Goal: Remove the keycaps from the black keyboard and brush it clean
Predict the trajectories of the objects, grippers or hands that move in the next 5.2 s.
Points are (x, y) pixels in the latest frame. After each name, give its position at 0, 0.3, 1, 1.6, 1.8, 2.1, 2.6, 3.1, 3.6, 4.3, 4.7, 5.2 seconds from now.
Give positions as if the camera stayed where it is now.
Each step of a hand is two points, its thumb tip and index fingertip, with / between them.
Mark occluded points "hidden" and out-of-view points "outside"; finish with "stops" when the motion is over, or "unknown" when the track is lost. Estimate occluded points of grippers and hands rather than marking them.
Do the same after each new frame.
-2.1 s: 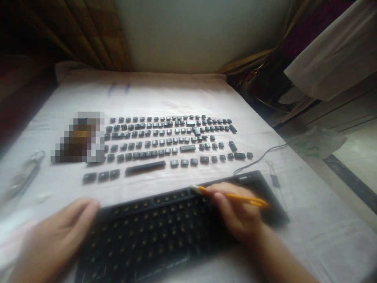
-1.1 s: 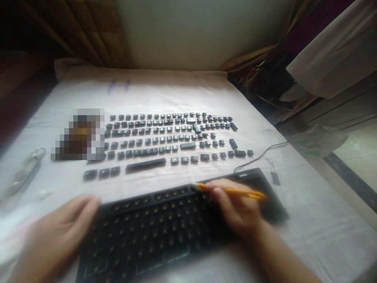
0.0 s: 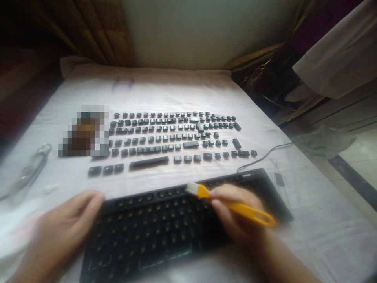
small yellow-handled brush: (230, 204) (224, 205) (222, 204) (227, 205) (223, 203) (225, 204) (223, 203) (229, 205) (221, 204) (220, 203) (229, 204) (224, 201)
right hand: (217, 199)/(210, 200) (213, 200)/(204, 202) (213, 201)/(202, 201) (217, 201)/(206, 201) (213, 199)/(203, 201) (215, 198)/(204, 199) (213, 199)/(203, 198) (217, 200)/(207, 200) (211, 199)/(201, 201) (210, 199)/(200, 201) (217, 199)/(206, 200) (213, 196)/(204, 194)

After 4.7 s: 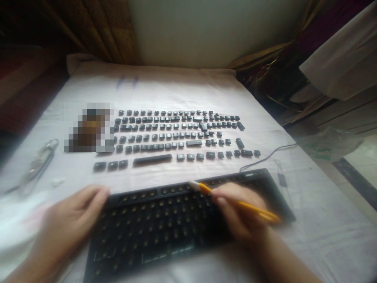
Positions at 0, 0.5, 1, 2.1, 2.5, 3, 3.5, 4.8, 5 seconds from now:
small yellow-handled brush: (233, 201) (228, 198) (290, 201) (217, 191) (213, 191) (217, 192) (212, 191) (241, 186) (239, 187)
right hand: (220, 196)/(209, 196) (216, 193)/(207, 190) (252, 188)/(242, 189) (204, 186)/(200, 189) (202, 186)/(197, 190) (204, 185)/(199, 190) (201, 185)/(196, 191) (229, 181)/(220, 174) (225, 183)/(219, 176)

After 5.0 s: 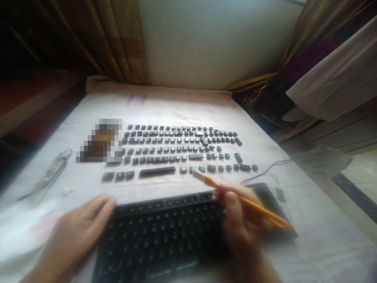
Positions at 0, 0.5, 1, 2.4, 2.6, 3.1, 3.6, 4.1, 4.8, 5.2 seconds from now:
small yellow-handled brush: (239, 198) (231, 200) (210, 204) (210, 206) (208, 207) (212, 207) (211, 206) (206, 206) (207, 205) (206, 211)
right hand: (226, 195)/(220, 187) (216, 196)/(211, 193) (201, 199)/(195, 206) (200, 201)/(192, 207) (198, 202)/(191, 207) (200, 202)/(193, 207) (201, 202)/(193, 207) (197, 202)/(190, 207) (197, 201)/(191, 200) (195, 204)/(193, 209)

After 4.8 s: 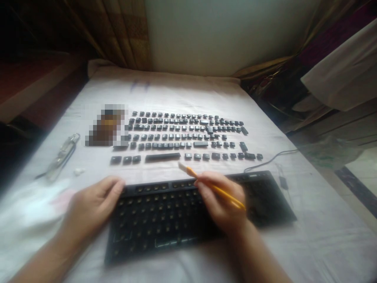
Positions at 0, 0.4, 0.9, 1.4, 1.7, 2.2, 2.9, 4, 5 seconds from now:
small yellow-handled brush: (212, 186) (211, 191) (206, 195) (211, 195) (205, 194) (207, 194) (206, 193) (205, 192) (200, 201)
right hand: (202, 183)/(197, 181) (200, 185)/(198, 189) (196, 191)/(191, 193) (199, 190)/(192, 192) (197, 191)/(190, 193) (198, 190)/(190, 192) (196, 190)/(190, 193) (197, 187)/(189, 188) (192, 196)/(183, 197)

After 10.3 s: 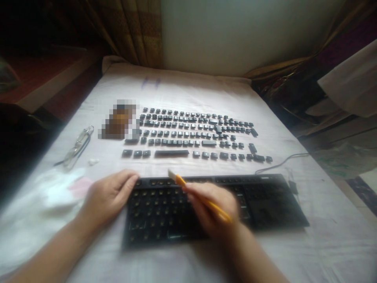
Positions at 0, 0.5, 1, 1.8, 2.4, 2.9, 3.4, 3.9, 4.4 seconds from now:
small yellow-handled brush: (199, 196) (199, 196) (196, 197) (196, 200) (188, 204) (189, 204) (180, 204) (178, 205) (196, 200)
right hand: (194, 195)/(185, 193) (194, 194)/(185, 193) (191, 194)/(182, 193) (192, 198)/(183, 195) (185, 202)/(177, 201) (185, 201)/(178, 200) (177, 204)/(168, 203) (176, 205)/(168, 205) (191, 197)/(183, 198)

